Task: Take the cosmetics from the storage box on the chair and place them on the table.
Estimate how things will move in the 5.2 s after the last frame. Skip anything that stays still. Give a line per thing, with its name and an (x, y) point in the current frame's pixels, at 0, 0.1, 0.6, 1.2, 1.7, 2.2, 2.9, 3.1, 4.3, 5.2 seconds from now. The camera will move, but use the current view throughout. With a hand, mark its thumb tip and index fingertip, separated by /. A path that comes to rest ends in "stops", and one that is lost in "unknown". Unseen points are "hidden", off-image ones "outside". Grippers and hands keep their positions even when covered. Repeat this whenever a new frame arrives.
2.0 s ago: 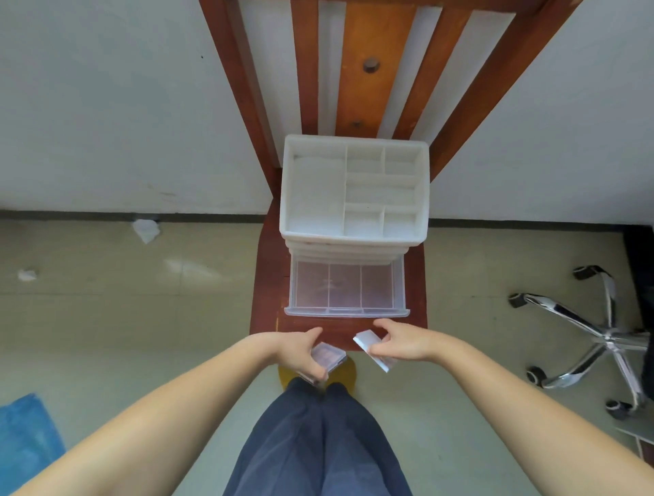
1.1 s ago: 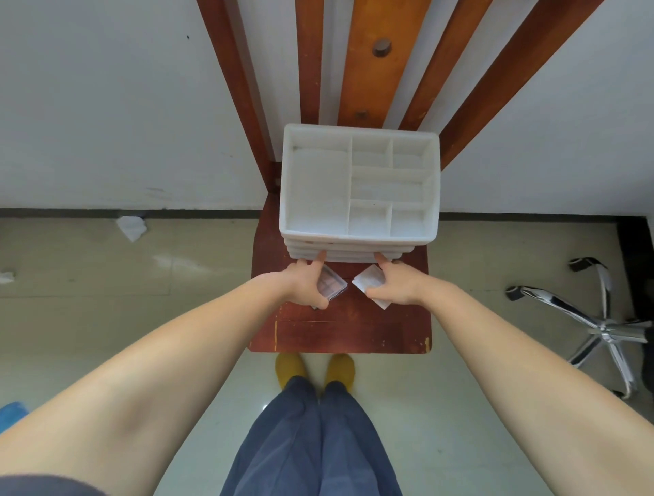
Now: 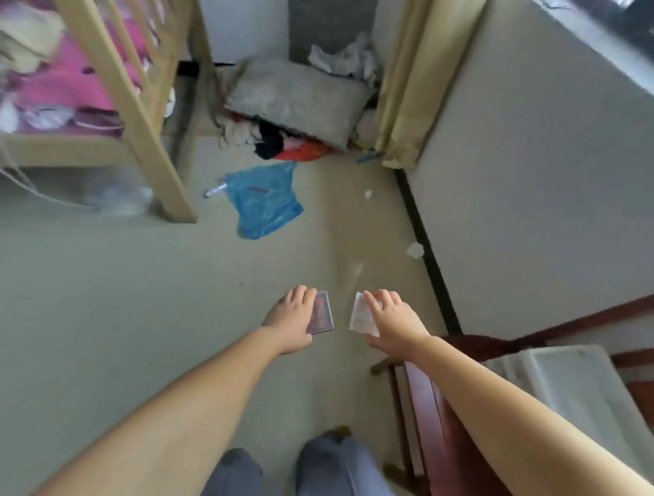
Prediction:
dark nine-shade eyeshadow palette: (320, 313) (255, 322) outside outside outside hidden hidden hidden hidden hidden
white eyeshadow palette with clear lid: (362, 314) (304, 310) outside outside outside outside hidden hidden hidden hidden
left hand: (307, 329)/(313, 294) (247, 339)/(249, 299) outside outside outside outside unknown
right hand: (365, 335)/(364, 289) (309, 329)/(302, 284) outside outside outside outside unknown

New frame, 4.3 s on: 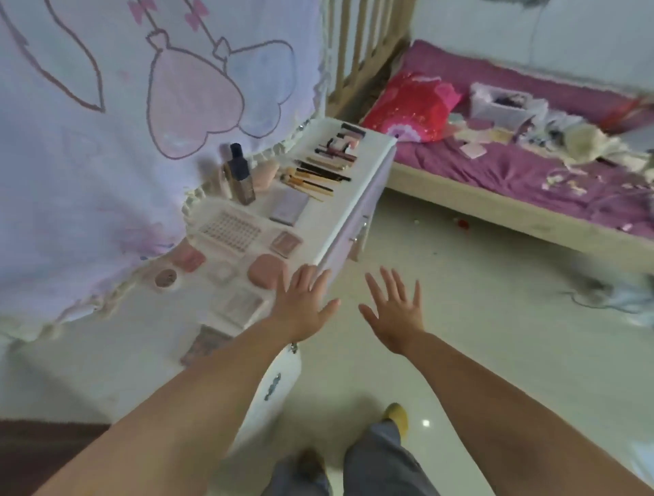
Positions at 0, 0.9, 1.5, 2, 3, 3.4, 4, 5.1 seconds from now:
left hand: (336, 295)/(325, 266) outside outside unknown
right hand: (361, 303)/(369, 271) outside outside unknown

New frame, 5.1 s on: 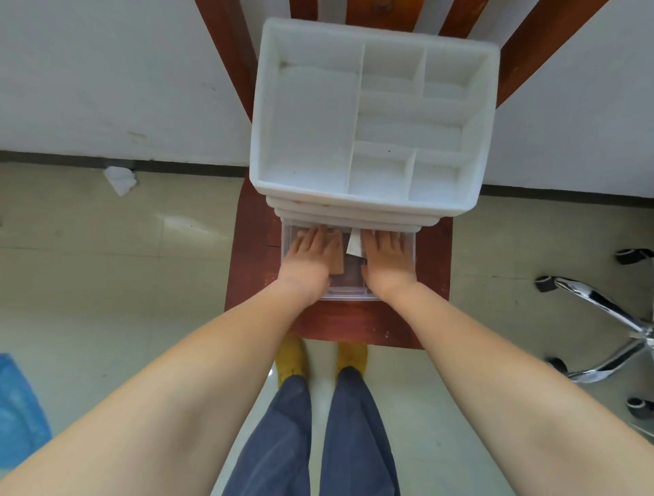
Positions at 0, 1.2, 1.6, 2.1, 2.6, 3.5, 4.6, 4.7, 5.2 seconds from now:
tan four-shade compact: (333, 254) (324, 338) (331, 303) (321, 289) (245, 299) outside hidden hidden hidden
silver mirrored compact: (356, 243) (363, 309) (367, 278) (360, 290) (296, 292) outside hidden hidden hidden
clear plastic drawer: (348, 268) (345, 267) (349, 254) (349, 254) (349, 254) hidden hidden hidden hidden
left hand: (327, 270)/(335, 226) (320, 364)/(329, 286) (327, 320)/(328, 253) (316, 311)/(319, 235) (253, 332)/(214, 212) outside unknown
right hand: (365, 261)/(368, 220) (363, 331)/(370, 276) (370, 297)/(374, 240) (362, 311)/(378, 260) (277, 332)/(299, 275) outside unknown

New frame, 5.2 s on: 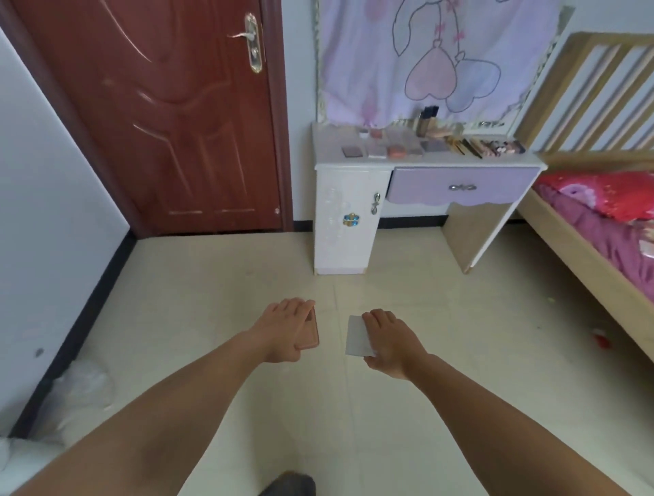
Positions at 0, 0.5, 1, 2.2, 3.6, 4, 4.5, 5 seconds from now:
tan four-shade compact: (309, 329) (347, 197) (335, 144) (324, 137) (325, 128) (325, 123) stops
silver mirrored compact: (359, 336) (380, 198) (359, 134) hidden (352, 136) (352, 136) (341, 128) (337, 104)
left hand: (299, 346)/(311, 298) (344, 203)/(347, 175) (333, 147)/(335, 129) (324, 131)/(324, 135) (315, 125)/(322, 128) (317, 128)/(318, 129) (340, 127)/(345, 129) (332, 101)/(340, 110)
right hand: (365, 355)/(363, 317) (384, 208)/(384, 189) (360, 143)/(364, 132) (328, 141)/(323, 133) (331, 121)/(331, 123) (342, 120)/(340, 121) (343, 126)/(345, 128) (331, 100)/(333, 98)

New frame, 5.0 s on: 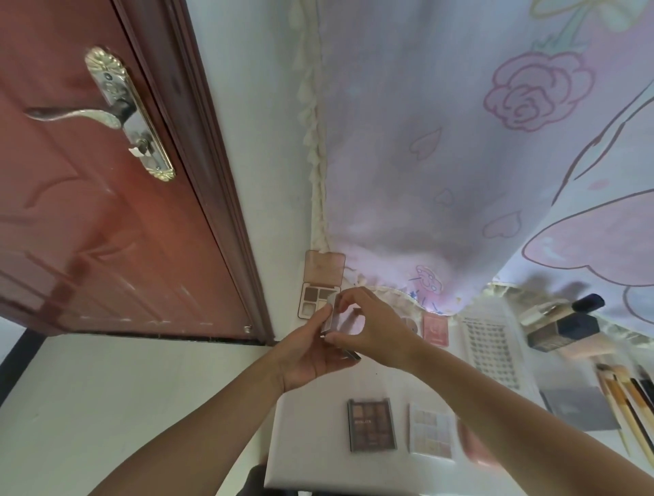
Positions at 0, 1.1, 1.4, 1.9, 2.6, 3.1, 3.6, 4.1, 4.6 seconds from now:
dark nine-shade eyeshadow palette: (371, 425) (371, 425) (371, 425) (371, 425) (363, 425) (359, 387) (360, 385) (309, 420) (305, 423)
silver mirrored compact: (341, 327) (317, 347) (313, 348) stops
left hand: (333, 304)/(353, 311) (299, 351)/(311, 346) (288, 352)/(311, 344) (295, 355)/(314, 345) (333, 407)/(344, 400) (347, 366)/(374, 376) (348, 363)/(379, 374) (281, 413)/(297, 406) (279, 409)/(286, 397)
right hand: (323, 337)/(333, 310) (329, 313)/(324, 317) (325, 316)/(323, 321) (341, 359)/(334, 345) (367, 437)/(363, 396) (356, 417)/(357, 373) (387, 329)/(376, 343) (316, 370)/(314, 378) (348, 354)/(339, 356)

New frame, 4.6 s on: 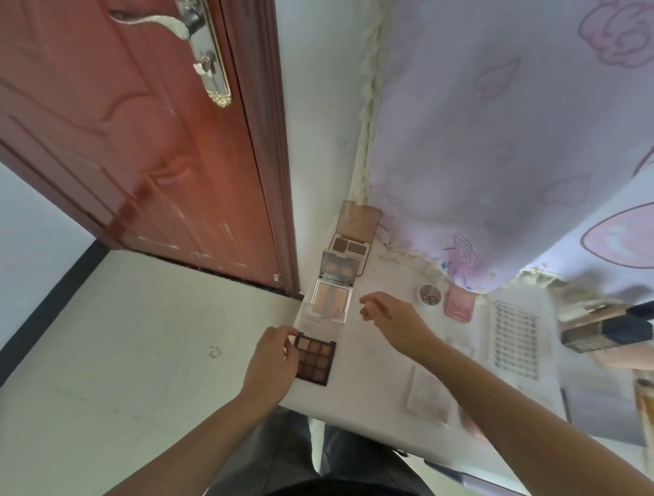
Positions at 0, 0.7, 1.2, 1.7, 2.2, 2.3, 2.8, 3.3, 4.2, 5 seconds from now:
dark nine-shade eyeshadow palette: (314, 360) (325, 353) stops
white eyeshadow palette with clear lid: (429, 394) (421, 380) (416, 341) (410, 265) (394, 260) stops
small round eyeshadow pot: (428, 297) (428, 297) (428, 297) (428, 297) (428, 297) (428, 297) (424, 308) (420, 321) (417, 277) (427, 275)
small round clear lid with black logo: (429, 295) (429, 295) (429, 295) (429, 295) (429, 295) (429, 295) (427, 305) (424, 317) (443, 271) (448, 268)
left hand: (292, 337)/(300, 329) (412, 358)/(427, 373) (406, 308)/(434, 325) (393, 258)/(411, 263) (382, 275)/(383, 267) (382, 276)/(381, 268) (417, 294)/(426, 289) (419, 296)/(427, 319) (428, 283)/(414, 265) (430, 282)/(421, 258)
right hand: (366, 303)/(358, 304) (416, 398)/(420, 362) (423, 336)/(422, 311) (435, 243)/(427, 244) (412, 242)/(407, 245) (411, 242)/(408, 247) (425, 298)/(423, 288) (421, 307)/(428, 317) (436, 268)/(446, 259) (458, 278)/(458, 253)

